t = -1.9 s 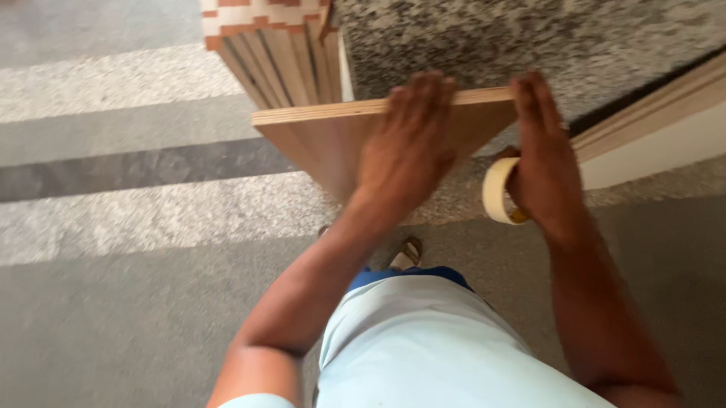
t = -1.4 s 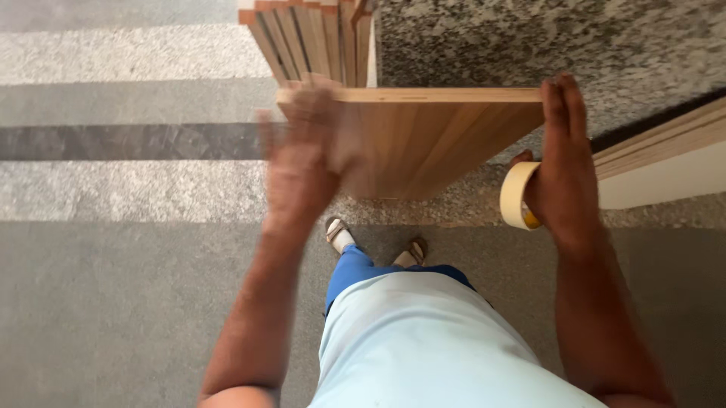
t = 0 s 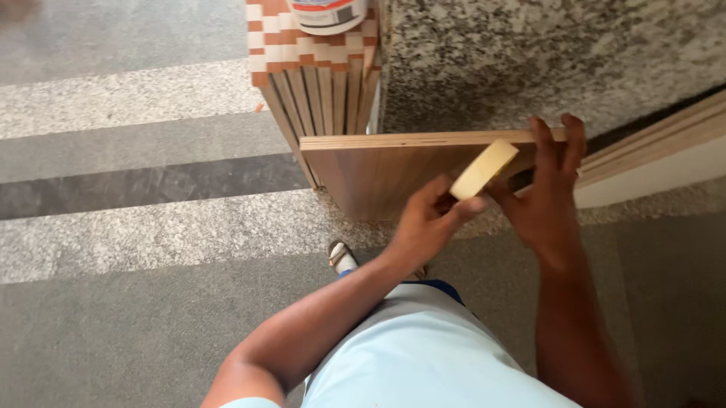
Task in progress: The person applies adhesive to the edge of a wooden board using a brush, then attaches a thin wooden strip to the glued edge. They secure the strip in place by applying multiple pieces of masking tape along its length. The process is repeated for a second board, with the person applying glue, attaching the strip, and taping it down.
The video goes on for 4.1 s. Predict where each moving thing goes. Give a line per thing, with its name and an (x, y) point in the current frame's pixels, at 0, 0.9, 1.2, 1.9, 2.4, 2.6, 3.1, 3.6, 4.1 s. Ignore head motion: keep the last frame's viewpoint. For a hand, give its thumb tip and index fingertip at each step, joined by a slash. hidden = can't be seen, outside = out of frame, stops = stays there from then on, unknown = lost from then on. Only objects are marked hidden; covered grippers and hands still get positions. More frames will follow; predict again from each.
wooden board: (414, 172) (419, 187) (425, 192) (426, 192) (425, 188) (424, 188) (433, 186) stops
roll of masking tape: (484, 170) (261, 17) (261, 17) (261, 17) (261, 17) (261, 17) (261, 17) hidden hidden
wooden glue brush stick: hidden hidden hidden outside outside outside (289, 118) (318, 193) (347, 208)
left hand: (474, 206)/(468, 194) outside unknown
right hand: (492, 181)/(533, 123) (507, 175)/(546, 139) (506, 178)/(549, 147) (508, 178)/(548, 144) (508, 172)/(547, 139) (508, 172)/(548, 139) (518, 177)/(571, 138) (517, 177)/(538, 165) (515, 178)/(539, 165)

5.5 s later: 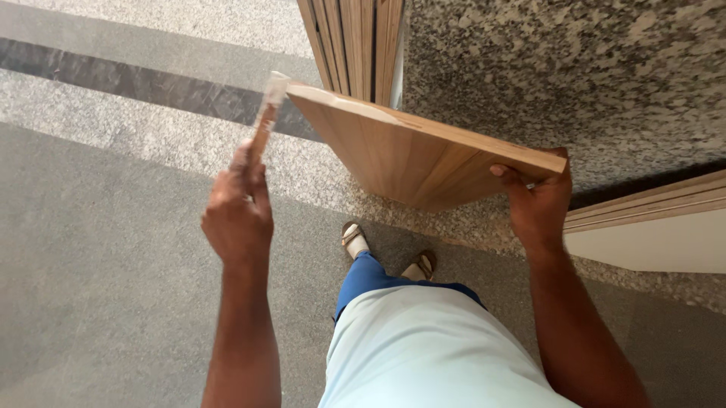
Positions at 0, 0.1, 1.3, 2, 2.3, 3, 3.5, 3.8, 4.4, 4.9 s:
wooden glue brush stick: (264, 127) (254, 123) (339, 127) (352, 136) (299, 102) (382, 114) (369, 137) (326, 106) (409, 146) (442, 178)
left hand: (257, 167)/(243, 145) (252, 162)/(237, 141) (315, 168)/(311, 150) (334, 185)/(328, 162) (282, 133)/(270, 116) (366, 169)/(362, 147) (348, 191)/(341, 162) (308, 136)/(296, 120) (383, 191)/(379, 171) (405, 223)/(403, 189)

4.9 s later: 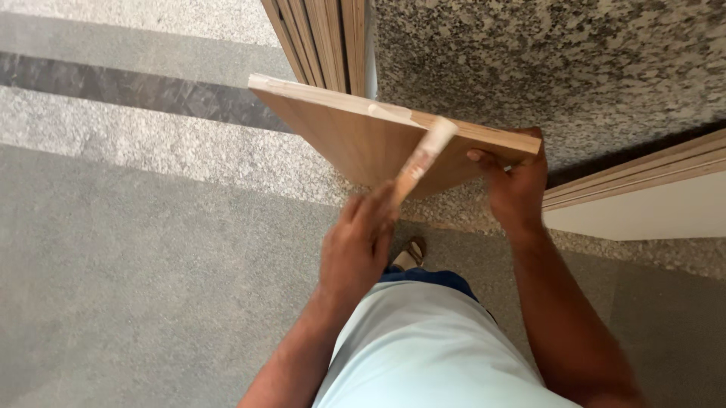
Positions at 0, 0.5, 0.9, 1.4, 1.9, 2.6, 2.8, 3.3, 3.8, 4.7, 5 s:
wooden board: (383, 138) (383, 138) (384, 142) (385, 139) (383, 138) (383, 135) (389, 140) (403, 147) (390, 142) stops
wooden glue brush stick: (417, 165) (408, 141) (436, 162) (458, 149) (437, 150) (467, 161) (524, 187) (425, 124) (539, 172) (513, 185) (513, 187)
left hand: (384, 213)/(379, 179) (390, 197)/(384, 172) (424, 215)/(410, 186) (438, 204)/(427, 176) (434, 218)/(419, 187) (458, 233)/(445, 200) (490, 238)/(482, 198) (419, 183)/(405, 158) (497, 230)/(495, 192) (494, 244)/(484, 212) (495, 245)/(487, 213)
right hand: (470, 152)/(499, 143) (467, 152)/(496, 143) (470, 152)/(493, 138) (468, 152)/(490, 135) (468, 152)/(485, 135) (467, 151)/(476, 133) (464, 154)/(474, 136) stops

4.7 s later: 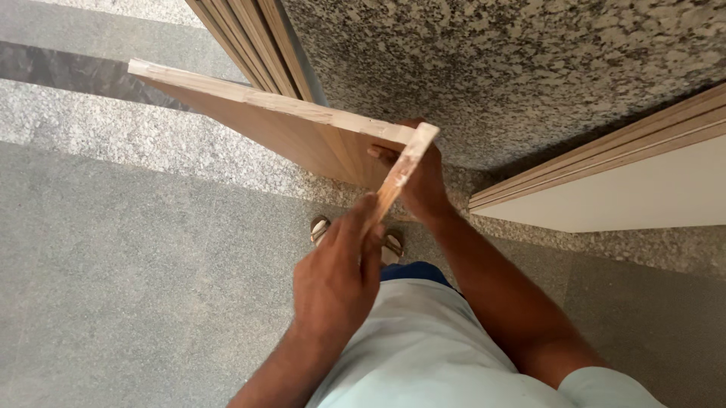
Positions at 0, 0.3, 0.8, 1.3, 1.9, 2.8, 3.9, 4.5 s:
wooden glue brush stick: (400, 173) (400, 175) (369, 149) (426, 176) (341, 155) (346, 164) (177, 109) (121, 85)
left hand: (380, 233)/(373, 201) (381, 235)/(376, 202) (343, 206)/(337, 175) (384, 229)/(380, 195) (331, 221)/(319, 191) (311, 221)/(301, 191) (167, 163)/(154, 146) (102, 133)/(86, 108)
right hand: (372, 148)/(388, 132) (371, 145)/(387, 130) (377, 142)/(388, 125) (374, 148)/(388, 132) (372, 147)/(387, 134) (379, 144)/(389, 127) (380, 140)/(390, 128) (392, 140)/(401, 130)

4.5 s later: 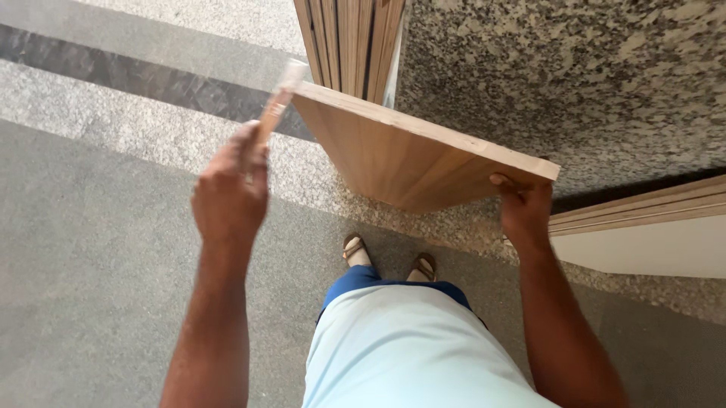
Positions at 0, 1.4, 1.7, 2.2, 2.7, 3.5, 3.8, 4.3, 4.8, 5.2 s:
wooden board: (411, 155) (417, 166) (418, 169) (411, 170) (407, 167) (410, 177) (410, 188) (406, 183) (408, 174) (404, 169)
thin orange wooden strip: hidden hidden outside (371, 9) (442, 166) (382, 107) (474, 196) (442, 170) (421, 142) (420, 142)
left hand: (254, 148)/(243, 125) outside (390, 9)/outside (311, 52)/(310, 49) (222, 146)/(236, 137) (308, 112)/(322, 110) (348, 117)/(362, 118) (314, 109)/(323, 111) (281, 98)/(288, 97) (277, 90)/(281, 89)
right hand: (493, 176)/(500, 167) (502, 182)/(527, 175) (503, 184)/(517, 180) (494, 187)/(506, 187) (612, 202)/(535, 145) (592, 171)/(572, 156) (631, 197)/(576, 155) (612, 196)/(580, 191) (596, 185)/(577, 168) (583, 176)/(576, 172)

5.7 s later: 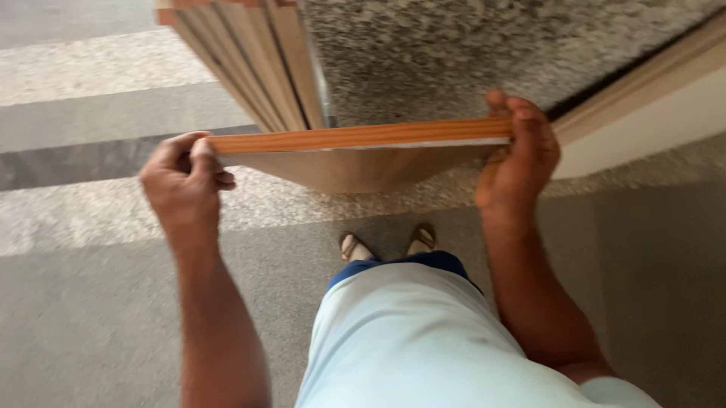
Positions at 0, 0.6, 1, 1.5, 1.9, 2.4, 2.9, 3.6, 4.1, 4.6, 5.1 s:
wooden board: (363, 164) (358, 159) (358, 158) (363, 161) (360, 162) (329, 159) (358, 160) (361, 157) (384, 153) stops
thin orange wooden strip: (358, 136) (355, 134) (355, 133) (356, 131) (352, 133) (344, 131) (352, 130) (350, 123) stops
left hand: (203, 138)/(210, 135) (203, 134)/(208, 128) (202, 131)/(208, 125) (201, 133)/(206, 123) (201, 133)/(207, 124) (424, 189)/(403, 122) (299, 165)/(239, 116) (313, 158)/(264, 106) (398, 185)/(383, 117) (401, 178)/(381, 118) (400, 176)/(381, 115)
right hand: (524, 112)/(514, 105) (513, 112)/(501, 105) (511, 112)/(500, 108) (461, 145)/(468, 116) (451, 144)/(456, 117) (450, 146)/(458, 117) (453, 142)/(459, 115) (452, 133)/(457, 108) (494, 129)/(497, 103) (571, 108)/(572, 90) (500, 143)/(505, 102)

